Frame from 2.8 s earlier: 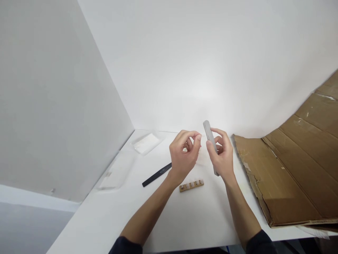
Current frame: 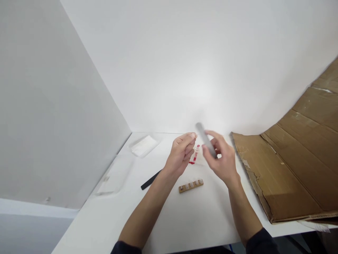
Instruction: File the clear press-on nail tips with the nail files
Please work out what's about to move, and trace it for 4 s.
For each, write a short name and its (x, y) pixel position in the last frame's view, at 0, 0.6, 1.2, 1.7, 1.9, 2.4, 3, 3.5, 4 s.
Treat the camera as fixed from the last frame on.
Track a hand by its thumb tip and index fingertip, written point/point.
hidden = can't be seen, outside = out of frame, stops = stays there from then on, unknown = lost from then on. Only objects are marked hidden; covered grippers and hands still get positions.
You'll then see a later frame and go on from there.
grey nail buffer file: (208, 143) (216, 140) (217, 144) (212, 146) (206, 150) (214, 149) (210, 146) (209, 142) (201, 146)
clear press-on nail tip: (196, 135) (195, 134) (195, 135) (194, 135) (193, 134) (195, 136) (194, 134) (193, 134) (188, 133)
left hand: (200, 134)/(191, 144) (196, 132)/(190, 143) (196, 132)/(193, 141) (191, 136)/(192, 141) (190, 136)/(193, 140) (192, 136)/(194, 140) (193, 133)/(193, 139) stops
right hand: (206, 147)/(204, 135) (212, 143)/(213, 131) (211, 144)/(212, 131) (208, 143)/(209, 134) (204, 145)/(205, 134) (207, 143)/(208, 132) (205, 147)/(206, 134) (205, 144)/(207, 132) (199, 149)/(199, 135)

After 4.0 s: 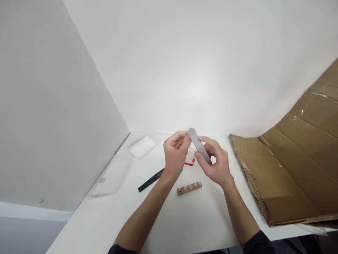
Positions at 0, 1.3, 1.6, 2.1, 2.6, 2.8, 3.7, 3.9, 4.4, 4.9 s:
grey nail buffer file: (201, 147) (201, 143) (203, 143) (203, 143) (201, 144) (200, 144) (201, 145) (207, 144) (203, 145) (205, 151)
clear press-on nail tip: (189, 134) (193, 134) (196, 136) (195, 135) (193, 135) (191, 134) (193, 135) (192, 134) (194, 136) (198, 139)

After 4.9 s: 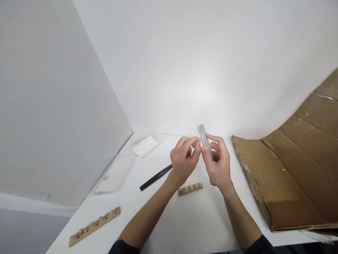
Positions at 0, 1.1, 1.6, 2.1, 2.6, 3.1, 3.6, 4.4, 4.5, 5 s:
grey nail buffer file: (207, 152) (206, 153) (210, 149) (207, 152) (215, 150) (205, 151) (208, 149) (212, 145) (207, 146) (206, 147)
clear press-on nail tip: (200, 140) (194, 136) (197, 137) (198, 139) (196, 138) (195, 137) (201, 142) (197, 137) (197, 137) (194, 136)
left hand: (196, 140)/(199, 142) (193, 137)/(196, 142) (194, 137)/(196, 142) (196, 138)/(198, 145) (195, 135)/(195, 144) (196, 138)/(197, 145) (199, 139)/(199, 148) (199, 135)/(196, 143) (199, 135)/(193, 144) (199, 138)/(188, 150)
right hand: (204, 148)/(203, 138) (202, 156)/(200, 145) (207, 150)/(207, 140) (205, 156)/(203, 143) (210, 153)/(214, 139) (202, 156)/(202, 142) (205, 154)/(205, 141) (206, 148)/(211, 137) (204, 150)/(208, 138) (204, 149)/(205, 145)

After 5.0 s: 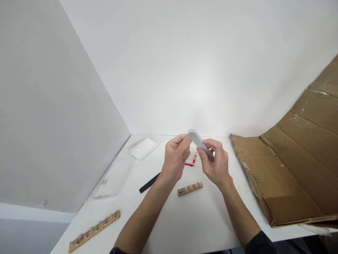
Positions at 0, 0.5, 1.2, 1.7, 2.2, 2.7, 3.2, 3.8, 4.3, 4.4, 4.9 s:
left hand: (195, 138)/(185, 150) (197, 139)/(183, 151) (199, 139)/(190, 149) (190, 134)/(190, 140) (193, 134)/(190, 142) (193, 134)/(191, 142) (197, 138)/(193, 147) (196, 139)/(194, 144) (196, 141)/(194, 149) (195, 141)/(194, 149) (193, 138)/(192, 143)

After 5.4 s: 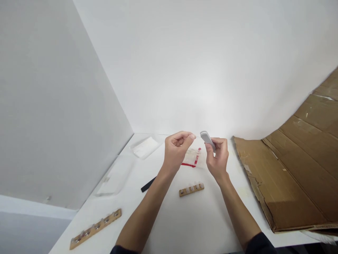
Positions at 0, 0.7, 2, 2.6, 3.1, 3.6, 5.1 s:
grey nail buffer file: (209, 141) (210, 144) (221, 149) (221, 144) (221, 145) (223, 145) (213, 143)
clear press-on nail tip: (195, 136) (198, 138) (209, 152) (209, 143) (207, 142) (209, 142) (203, 140)
left hand: (196, 136)/(195, 141) (199, 138)/(198, 143) (207, 152)/(206, 159) (212, 143)/(206, 152) (210, 142)/(205, 150) (207, 143)/(205, 149) (201, 140)/(200, 146)
right hand: (207, 144)/(209, 141) (207, 145)/(210, 143) (210, 154)/(212, 157) (211, 140)/(212, 145) (209, 142)/(210, 146) (211, 139)/(212, 147) (211, 143)/(210, 134)

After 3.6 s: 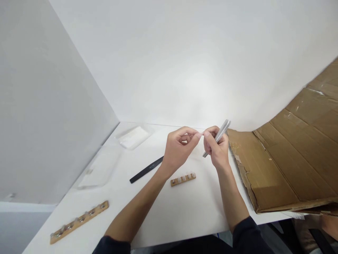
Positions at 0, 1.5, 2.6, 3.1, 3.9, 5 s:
grey nail buffer file: (217, 138) (206, 135) (205, 136) (208, 136) (201, 137) (199, 137)
clear press-on nail tip: (202, 134) (196, 131) (197, 136) (194, 133) (193, 134) (189, 128)
left hand: (200, 135)/(198, 141) (194, 132)/(193, 138) (194, 137)/(196, 144) (193, 134)/(194, 140) (188, 134)/(191, 139) (192, 130)/(189, 134)
right hand: (205, 131)/(205, 139) (205, 135)/(204, 125) (205, 134)/(202, 123) (205, 136)/(202, 124) (202, 136)/(196, 125) (200, 138)/(195, 123)

